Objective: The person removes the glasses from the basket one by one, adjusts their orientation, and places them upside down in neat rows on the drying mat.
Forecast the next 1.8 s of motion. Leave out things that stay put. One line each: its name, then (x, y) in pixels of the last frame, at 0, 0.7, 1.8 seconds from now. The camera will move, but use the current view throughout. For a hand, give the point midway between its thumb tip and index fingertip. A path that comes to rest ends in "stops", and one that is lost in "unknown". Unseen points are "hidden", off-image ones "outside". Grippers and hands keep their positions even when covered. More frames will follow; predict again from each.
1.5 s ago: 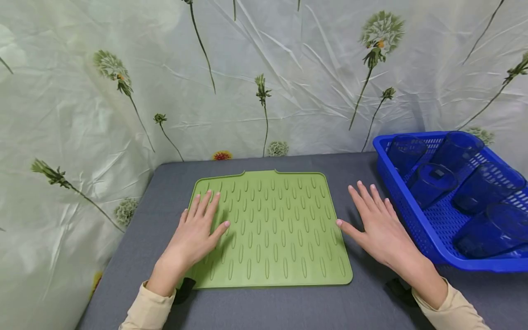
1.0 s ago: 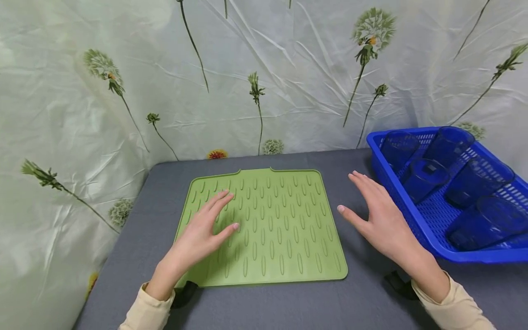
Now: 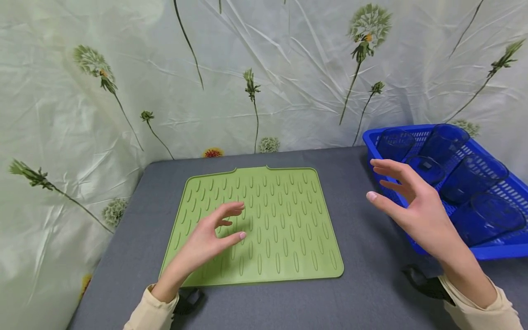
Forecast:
left hand: (242, 221) (247, 226) (247, 230)
right hand: (371, 178) (400, 175) (459, 184)

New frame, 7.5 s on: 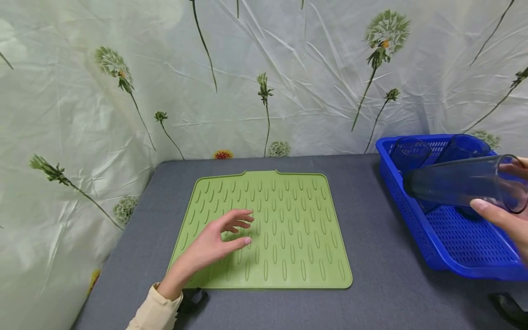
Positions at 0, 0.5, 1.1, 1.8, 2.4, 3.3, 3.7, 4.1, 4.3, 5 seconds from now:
dark blue-gray drinking glass: (464, 182) (435, 179) (414, 185) (379, 195) (354, 207) (330, 224) (320, 233) (308, 243) (306, 243) (297, 241)
left hand: (250, 228) (249, 227) (248, 225) (249, 221) (258, 226) (277, 240) (279, 243) (284, 250) (284, 250) (276, 246)
right hand: (497, 179) (462, 177) (441, 184) (403, 195) (376, 207) (353, 222) (343, 232) (331, 242) (327, 241) (321, 241)

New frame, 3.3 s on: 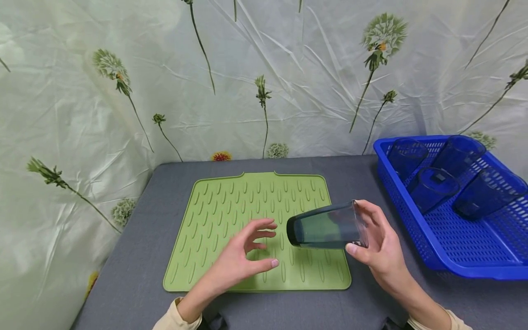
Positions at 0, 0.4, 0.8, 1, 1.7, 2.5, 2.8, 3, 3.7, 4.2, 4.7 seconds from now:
dark blue-gray drinking glass: (328, 226) (317, 235) (305, 245) (304, 246) (295, 243) (282, 230) (274, 223) (273, 223) (264, 217) (252, 206) (240, 201)
left hand: (275, 242) (276, 245) (281, 252) (281, 252) (274, 248) (261, 237) (253, 230) (251, 229) (242, 221) (230, 211) (220, 204)
right hand: (350, 225) (340, 235) (328, 245) (324, 244) (318, 244) (321, 238) (323, 236) (323, 235) (326, 233) stops

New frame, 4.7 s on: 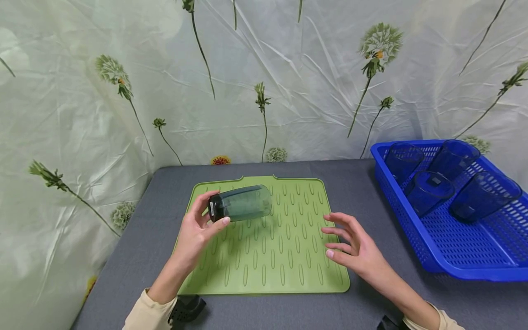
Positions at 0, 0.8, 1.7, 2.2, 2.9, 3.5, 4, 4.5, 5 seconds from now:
dark blue-gray drinking glass: (240, 204) (227, 199) (218, 205) (209, 207) (203, 203) (202, 195) stops
left hand: (221, 207) (202, 200) (201, 202) (195, 199) (191, 192) (193, 183) (195, 179) stops

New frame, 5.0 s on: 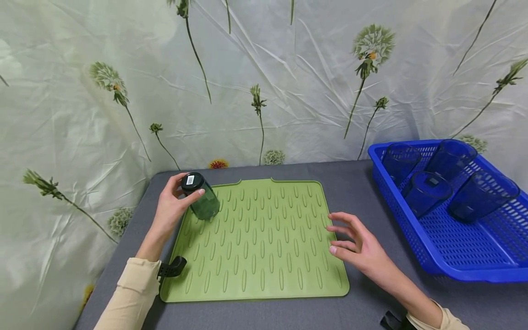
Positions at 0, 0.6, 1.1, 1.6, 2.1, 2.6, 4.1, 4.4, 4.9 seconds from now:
left hand: (191, 182) (183, 183) (181, 190) (210, 206) (249, 235) (261, 250) stops
right hand: (330, 232) (329, 232) (331, 232) (333, 230) (332, 232) (341, 230) (408, 204) (420, 195) (438, 171)

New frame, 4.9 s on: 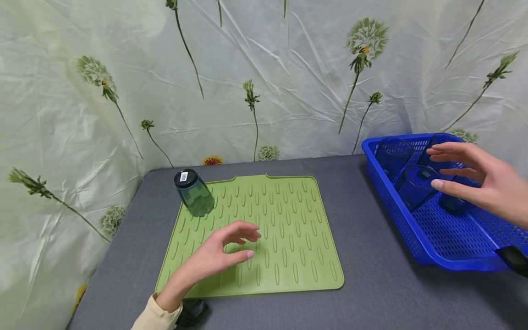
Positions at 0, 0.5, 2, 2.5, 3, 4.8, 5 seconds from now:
dark blue-gray drinking glass: (470, 188) (470, 188) (470, 188) (470, 188) (469, 188) (482, 163) hidden
right hand: (431, 165) (461, 136) unknown

